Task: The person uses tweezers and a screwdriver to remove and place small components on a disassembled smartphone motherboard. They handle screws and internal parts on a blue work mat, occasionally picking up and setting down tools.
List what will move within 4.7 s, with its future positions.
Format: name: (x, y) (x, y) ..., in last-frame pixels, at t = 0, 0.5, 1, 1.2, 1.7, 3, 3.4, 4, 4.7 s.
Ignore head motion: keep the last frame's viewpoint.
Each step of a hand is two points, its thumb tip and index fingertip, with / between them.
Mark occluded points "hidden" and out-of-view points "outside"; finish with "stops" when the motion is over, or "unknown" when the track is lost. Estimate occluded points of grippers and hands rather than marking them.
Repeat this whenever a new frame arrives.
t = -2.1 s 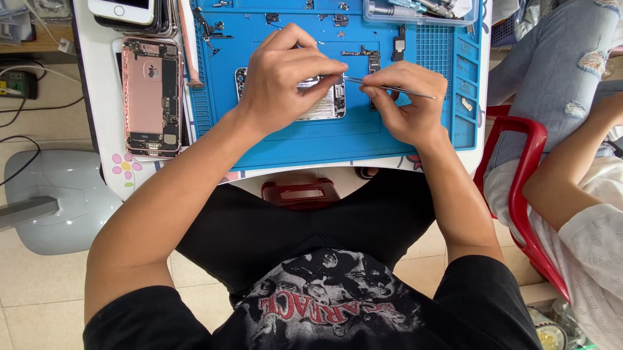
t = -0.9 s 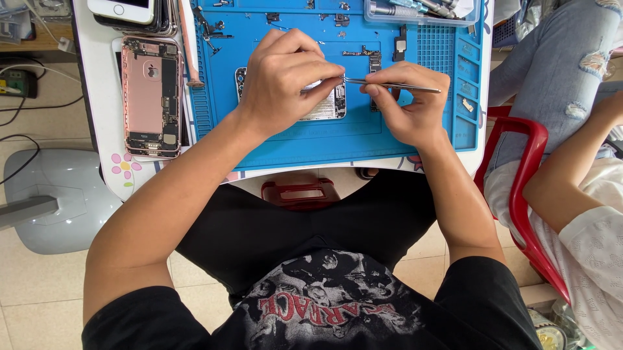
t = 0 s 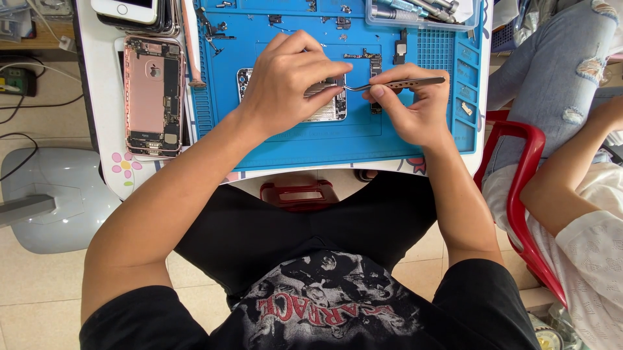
curved metal tweezers: (395, 85) (390, 89) (385, 92) (384, 92) (382, 94) (450, 112) (449, 101) stops
left hand: (342, 92)/(347, 69) (336, 89)/(334, 93) (336, 94)/(336, 93) (337, 92)/(336, 94) (330, 91)/(338, 98) (330, 89)/(329, 99) (330, 88)/(335, 99) stops
right hand: (373, 84)/(372, 82) (366, 96)/(364, 91) (362, 97)/(359, 94) (362, 97)/(359, 95) (360, 100)/(358, 96) (441, 103)/(441, 87) (452, 8)/(451, 7) outside (377, 63)/(385, 56)

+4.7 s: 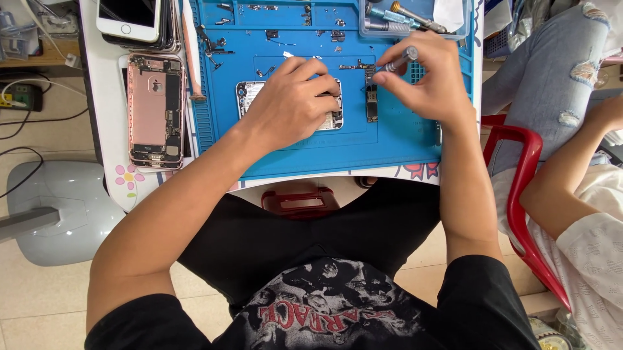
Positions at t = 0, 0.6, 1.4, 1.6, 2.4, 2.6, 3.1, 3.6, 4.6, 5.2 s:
gray precision screwdriver: (394, 62) (366, 91) (359, 98) (357, 95) (352, 95) (352, 96) (353, 95) (353, 96) (353, 97) (434, 33)
right hand: (371, 74)/(379, 68) (352, 97)/(351, 91) (340, 106)/(349, 98) (340, 107)/(340, 95) (354, 96)/(356, 81) (350, 91)/(358, 87) (357, 95)/(356, 84) (346, 97)/(366, 89) (350, 92)/(364, 88) (462, 20)/(461, 15)

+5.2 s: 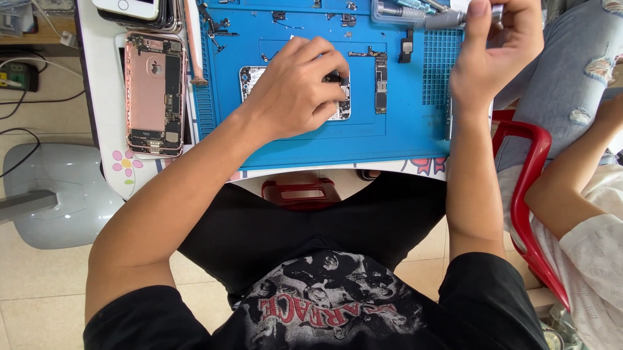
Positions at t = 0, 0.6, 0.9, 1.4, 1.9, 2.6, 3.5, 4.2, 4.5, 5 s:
curved metal tweezers: (450, 109) (450, 109) (450, 109) (450, 109) (450, 109) (452, 102) (471, 124) (461, 108) stops
gray precision screwdriver: (454, 18) (468, 6) (462, 2) (460, 2) hidden hidden hidden hidden hidden hidden
left hand: (331, 89)/(337, 101) (326, 81)/(334, 76) (350, 105)/(339, 79) (348, 118)/(342, 77) (345, 130)/(338, 80) (342, 141)/(337, 90) (344, 141)/(344, 85) (344, 141)/(345, 87) (345, 139)/(344, 87) (347, 132)/(343, 87)
right hand: (485, 5)/outside outside outside outside outside/(459, 1) (443, 100)/(454, 98) (454, 123)/(452, 120) (437, 103)/(438, 102) stops

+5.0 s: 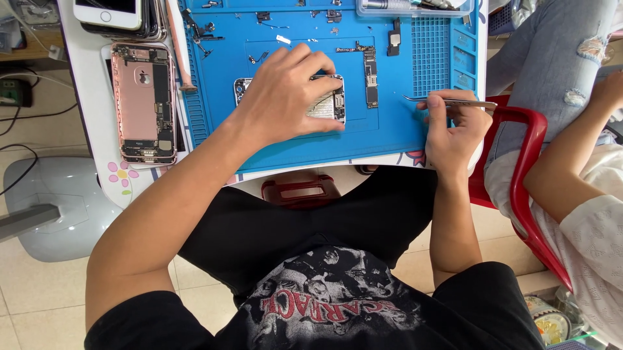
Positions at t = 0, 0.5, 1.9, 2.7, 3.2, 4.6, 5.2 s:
curved metal tweezers: (452, 102) (388, 54) (388, 90) (385, 94) (384, 95) (392, 86) (384, 87)
left hand: (342, 130)/(335, 86) (336, 85)/(333, 72) (338, 66)/(330, 68) (337, 64)/(329, 71) (338, 65)/(329, 72) (342, 65)/(333, 66) (327, 60)/(319, 67)
right hand: (433, 93)/(431, 95) (366, 55)/(361, 71) (362, 80)/(368, 83) (361, 86)/(367, 85) (357, 86)/(366, 86) (379, 74)/(385, 76) (367, 80)/(372, 80)

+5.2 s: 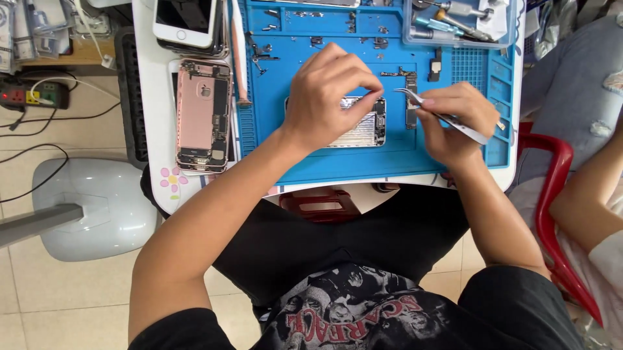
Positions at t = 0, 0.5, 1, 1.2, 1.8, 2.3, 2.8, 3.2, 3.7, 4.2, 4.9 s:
curved metal tweezers: (443, 115) (448, 122) (440, 125) (438, 125) (438, 121) (440, 111) (439, 100) (434, 102) stops
left hand: (384, 87)/(377, 93) (398, 93)/(389, 96) (396, 97)/(388, 97) (397, 97)/(387, 97) (396, 97)/(388, 93) (398, 106)/(389, 93) (383, 134)/(379, 107) stops
right hand: (418, 106)/(423, 106) (420, 113)/(426, 112) (411, 116)/(415, 115) (408, 116)/(415, 115) (408, 113)/(413, 111) (412, 105)/(415, 104) (416, 96)/(409, 98) (413, 98)/(407, 100) stops

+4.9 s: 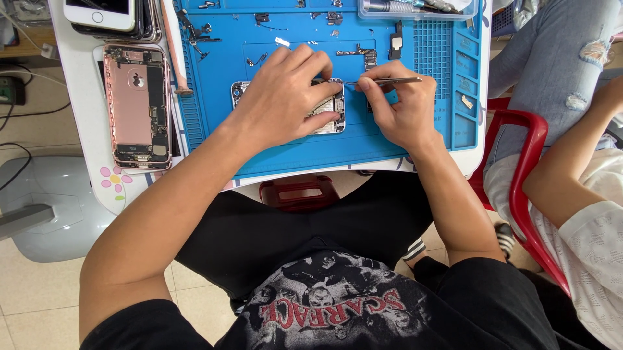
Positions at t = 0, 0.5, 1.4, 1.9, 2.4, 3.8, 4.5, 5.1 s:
curved metal tweezers: (384, 82) (410, 80) (442, 103) (444, 78) stops
gray precision screwdriver: hidden hidden hidden hidden outside (376, 51) (374, 52) (368, 61)
left hand: (337, 115)/(336, 88) (343, 123)/(336, 89) (334, 130)/(335, 84) stops
right hand: (364, 78)/(362, 79) (384, 71)/(381, 71) (433, 107)/(437, 88) unknown

